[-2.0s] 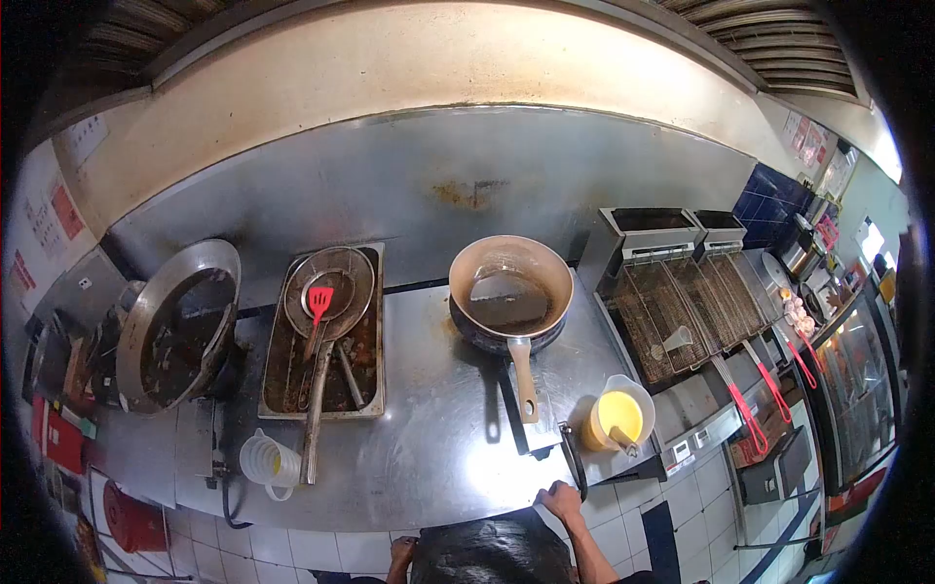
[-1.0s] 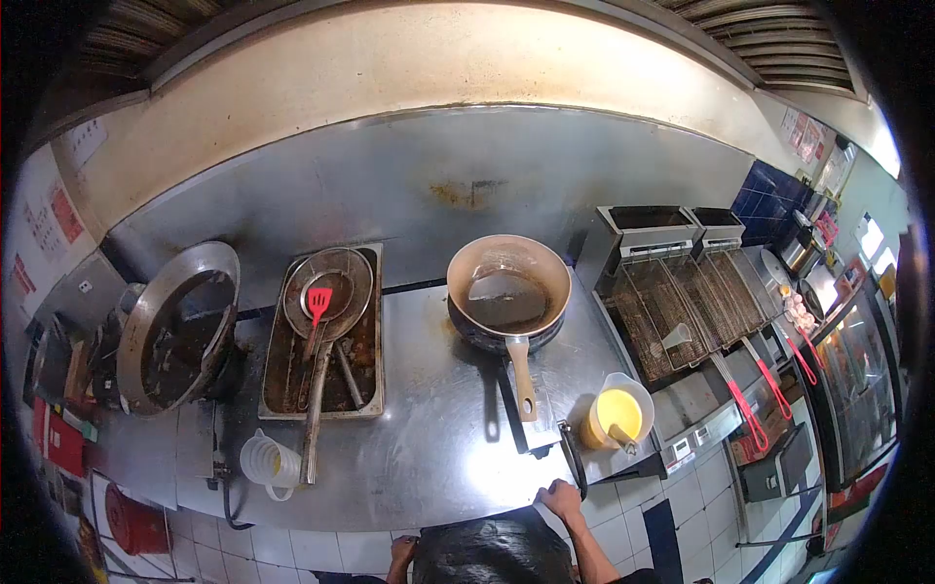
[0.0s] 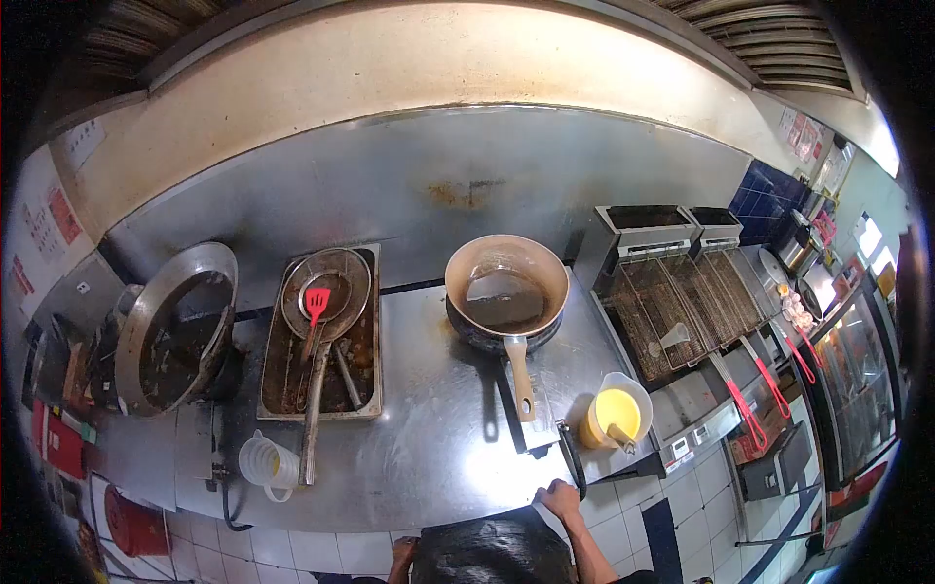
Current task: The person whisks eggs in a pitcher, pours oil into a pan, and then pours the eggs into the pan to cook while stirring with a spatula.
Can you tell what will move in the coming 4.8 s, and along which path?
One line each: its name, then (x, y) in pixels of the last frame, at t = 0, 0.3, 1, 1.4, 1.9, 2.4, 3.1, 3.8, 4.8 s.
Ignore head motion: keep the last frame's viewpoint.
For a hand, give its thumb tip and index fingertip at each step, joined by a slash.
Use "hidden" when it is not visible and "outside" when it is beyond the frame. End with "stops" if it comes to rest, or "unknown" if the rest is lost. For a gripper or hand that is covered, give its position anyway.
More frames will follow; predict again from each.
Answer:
translucent plastic egg pitcher: (617, 413) (617, 413) (617, 413) (617, 413) (617, 413) (617, 413) (617, 413) (616, 401) (581, 301)
metal whisk: (618, 435) (618, 435) (618, 435) (618, 435) (618, 435) (618, 435) (614, 444) (611, 408) (572, 269)
left hand: (417, 534)/(417, 536) (417, 534)/(417, 533) (417, 532)/(415, 533) (416, 535)/(414, 536) (417, 534)/(415, 534) (416, 535)/(414, 535) (631, 461)/(641, 422) (654, 380)/(647, 380) (567, 210)/(564, 226)
right hand: (539, 487)/(551, 490) (539, 486)/(550, 489) (540, 487)/(552, 489) (540, 487)/(551, 490) (541, 487)/(551, 490) (540, 488)/(551, 491) (646, 440)/(643, 445) (649, 407)/(647, 421) (606, 259)/(615, 278)

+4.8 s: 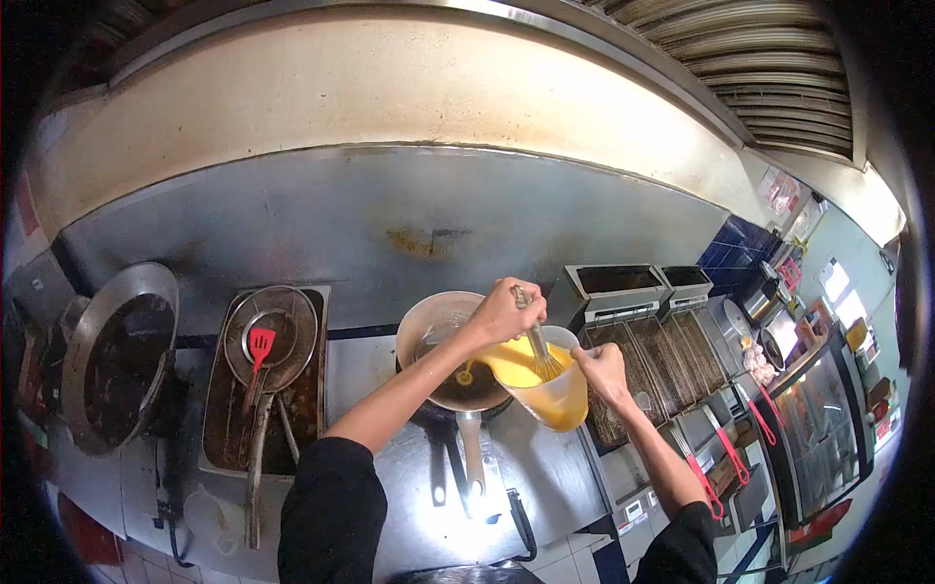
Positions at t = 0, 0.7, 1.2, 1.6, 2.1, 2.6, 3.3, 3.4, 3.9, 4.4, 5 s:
translucent plastic egg pitcher: (544, 380) (557, 359) (542, 340) (541, 319) (540, 288) (533, 289) (543, 300) (552, 315) (591, 425) (583, 472) (588, 473)
metal whisk: (536, 340) (512, 330) (494, 318) (476, 309) (444, 309) (444, 313) (441, 312) (458, 322) (596, 456) (595, 493) (595, 493)
left hand: (543, 298)/(537, 317) (498, 292)/(505, 311) (474, 287)/(484, 303) (447, 286)/(460, 297) (412, 294)/(425, 300) (411, 298)/(425, 303) (433, 302)/(444, 308) (442, 304)/(453, 314) (633, 458)/(632, 450) (443, 442)/(443, 432) (248, 391)/(240, 392)
right hand: (578, 346)/(584, 364) (550, 316)/(571, 324) (521, 301)/(543, 302) (502, 291)/(516, 288) (484, 289)/(491, 285) (474, 288)/(481, 284) (496, 294)/(505, 292) (501, 295)/(512, 294) (617, 447)/(611, 462) (597, 505)/(598, 499) (495, 526)/(497, 523)

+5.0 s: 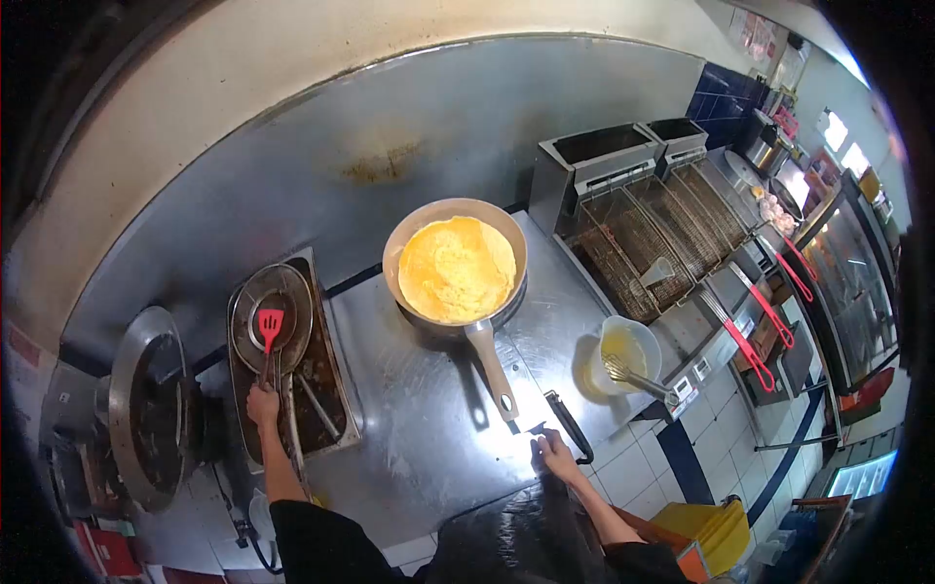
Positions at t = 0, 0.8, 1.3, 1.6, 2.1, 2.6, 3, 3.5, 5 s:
red slotted spatula with wooden handle: (267, 346) (453, 263) (489, 282) (492, 278) (471, 297) (472, 274) (466, 273) (477, 273) (484, 287)
left hand: (267, 381)/(261, 385) (421, 315)/(411, 293) (463, 324)/(454, 305) (463, 329)/(453, 310) (455, 320)/(446, 307) (458, 289)/(449, 277) (454, 294)/(448, 284) (462, 294)/(453, 281) (459, 309)/(453, 300)
right hand: (541, 438)/(543, 434) (539, 428)/(536, 427) (539, 428)/(535, 435) (539, 428)/(530, 434) (605, 418)/(607, 418) (598, 421)/(599, 414) (602, 419)/(602, 412) (602, 418)/(602, 410) (529, 434)/(538, 449)

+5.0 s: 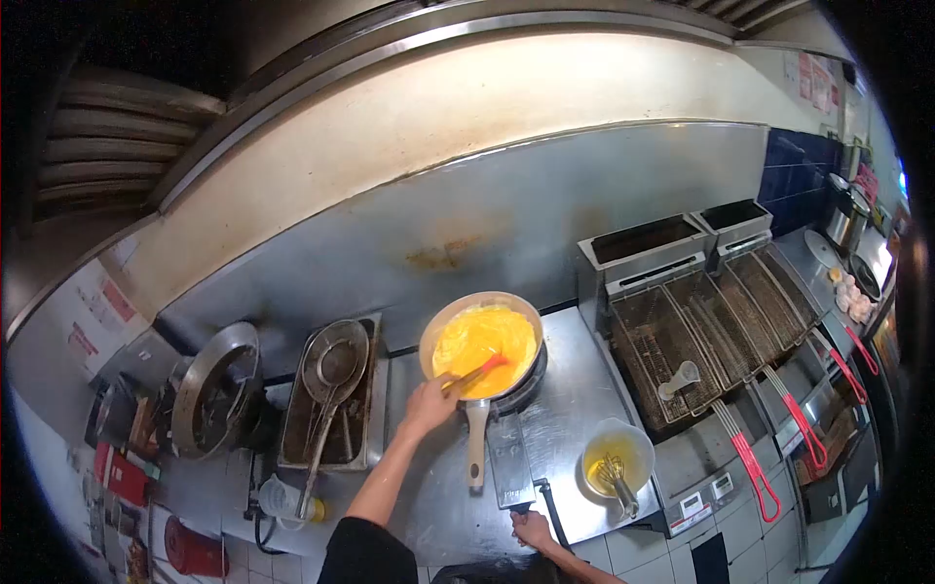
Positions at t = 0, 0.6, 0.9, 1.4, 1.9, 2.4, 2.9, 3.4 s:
red slotted spatula with wooden handle: (479, 371) (475, 363) (453, 359) (485, 369) (455, 360) (488, 362) (469, 369) (475, 364)

